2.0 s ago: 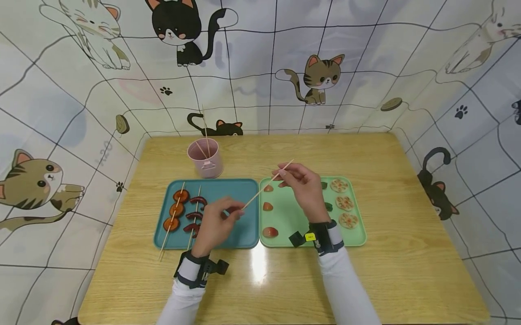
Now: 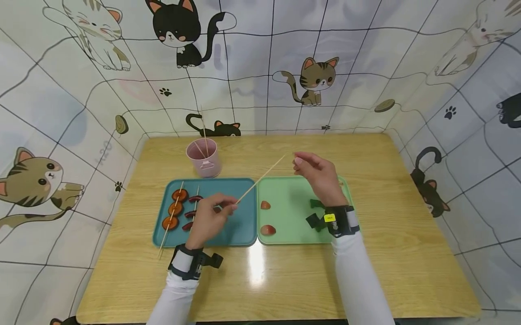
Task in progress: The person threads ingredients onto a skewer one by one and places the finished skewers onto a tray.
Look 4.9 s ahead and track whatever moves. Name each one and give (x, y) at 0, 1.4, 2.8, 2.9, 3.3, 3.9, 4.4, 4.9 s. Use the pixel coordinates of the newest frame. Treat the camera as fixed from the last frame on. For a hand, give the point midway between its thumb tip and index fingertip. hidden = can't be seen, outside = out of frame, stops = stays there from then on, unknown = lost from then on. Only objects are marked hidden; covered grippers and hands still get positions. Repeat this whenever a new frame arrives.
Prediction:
small red onion piece: (296, 161) (294, 161) (288, 171) (287, 171) (286, 169) (273, 178) (259, 189) (252, 197)
right hand: (299, 158) (297, 161) (291, 175) (290, 175) (289, 172) (274, 181) (261, 191) (255, 198)

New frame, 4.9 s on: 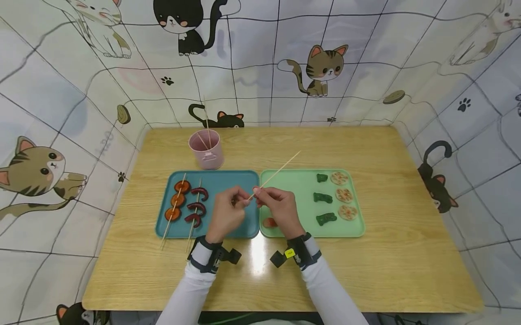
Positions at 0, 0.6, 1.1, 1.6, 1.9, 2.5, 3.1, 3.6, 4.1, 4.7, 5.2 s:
small red onion piece: (256, 190) (244, 188) (246, 190) (245, 191) (245, 193) (245, 192) (248, 195) (248, 194) (246, 195) stops
small red onion piece: (268, 198) (268, 198) (268, 198) (269, 196) (270, 191) (290, 159) (294, 155) (294, 157) (293, 159) (289, 164) (287, 166)
left hand: (250, 201) (242, 199) (243, 200) (242, 201) (241, 202) (241, 202) (243, 204) (244, 204) (241, 204) (241, 205) (239, 207)
right hand: (258, 192) (274, 178) (269, 193) (270, 198) (272, 192) (294, 161) (298, 158) (297, 160) (295, 161) (292, 171) (290, 172)

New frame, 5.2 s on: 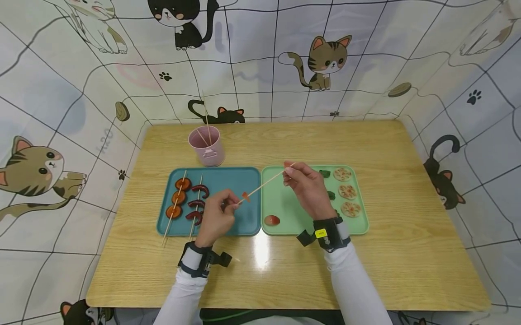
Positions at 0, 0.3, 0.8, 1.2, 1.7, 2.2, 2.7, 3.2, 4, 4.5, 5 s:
small red onion piece: (247, 197) (246, 195) (250, 197) (252, 193) (256, 190) (245, 189) (245, 190) (245, 191) (248, 192) stops
small red onion piece: (287, 165) (287, 162) (288, 163) (274, 173) (267, 178) (255, 178) (256, 179) (255, 180) (258, 182) stops
larger red onion piece: (272, 220) (272, 220) (272, 220) (272, 220) (272, 220) (272, 220) (272, 219) (272, 206) (302, 149) (295, 155) (291, 157)
left hand: (239, 205) (241, 204) (244, 207) (246, 204) (251, 202) (242, 199) (242, 200) (241, 202) stops
right hand: (291, 170) (290, 165) (288, 170) (276, 178) (268, 179) (272, 202) (273, 220) (274, 207) (304, 151) (298, 155) (296, 157)

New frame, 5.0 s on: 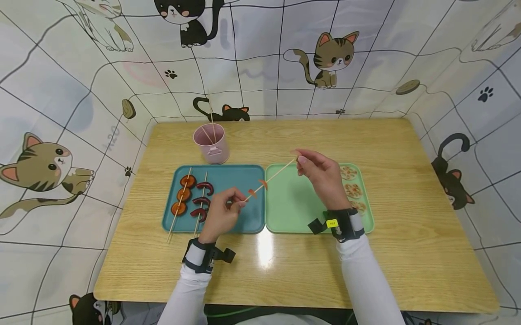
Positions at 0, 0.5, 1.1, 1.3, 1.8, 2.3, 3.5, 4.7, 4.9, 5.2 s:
bamboo skewer: (263, 184) (262, 185) (263, 186) (264, 187) (263, 187) (265, 187) (267, 187) (224, 199) (224, 199) (224, 203)
small red onion piece: (252, 192) (252, 193) (249, 194) (251, 196) (249, 195) (252, 194) (259, 196) (224, 202) (224, 203) (224, 207)
small red onion piece: (264, 183) (263, 184) (261, 186) (262, 188) (261, 187) (264, 187) (269, 186) (225, 192) stops
larger red onion piece: (296, 155) (293, 160) (291, 163) (291, 163) (291, 167) (286, 171) (276, 173) (228, 182) stops
left hand: (248, 202) (246, 203) (244, 204) (245, 206) (239, 205) (243, 205) (255, 206) (227, 213) (227, 214) (223, 202)
right hand: (301, 155) (296, 163) (295, 168) (296, 169) (295, 172) (291, 176) (280, 174) (297, 189) (295, 197) (292, 201)

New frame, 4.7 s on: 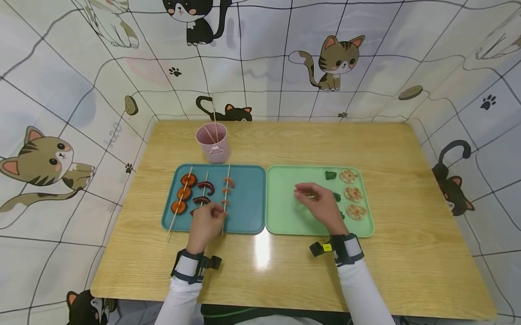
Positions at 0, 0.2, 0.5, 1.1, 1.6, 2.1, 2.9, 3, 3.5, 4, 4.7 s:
bamboo skewer: (216, 124) (216, 124) (216, 124) (216, 124) (216, 124) (216, 124) (211, 121) (210, 120) (209, 120) (223, 117) (242, 111)
left hand: (228, 213) (228, 214) (224, 202) (210, 153) (213, 137) stops
right hand: (299, 191) (296, 199) (294, 203) (279, 164) (243, 130) (227, 110) (215, 114) (214, 114) (210, 116) (225, 115) (252, 98)

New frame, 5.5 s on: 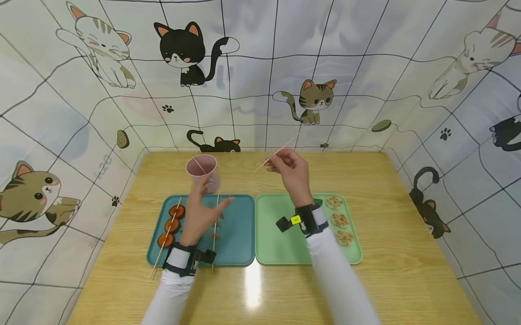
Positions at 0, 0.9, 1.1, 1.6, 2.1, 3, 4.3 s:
bamboo skewer: (274, 156) (273, 202) (273, 204) (256, 213) (251, 219) (252, 220) (267, 221)
green pepper piece: (317, 221) (317, 221) (317, 221) (317, 221) (317, 221) (320, 207) (302, 192)
left hand: (224, 186) (253, 228) (254, 233) (246, 236) (244, 239) (244, 238) (252, 244)
right hand: (274, 157) (276, 202) (276, 203) (302, 193) (322, 212) (318, 208) (307, 191)

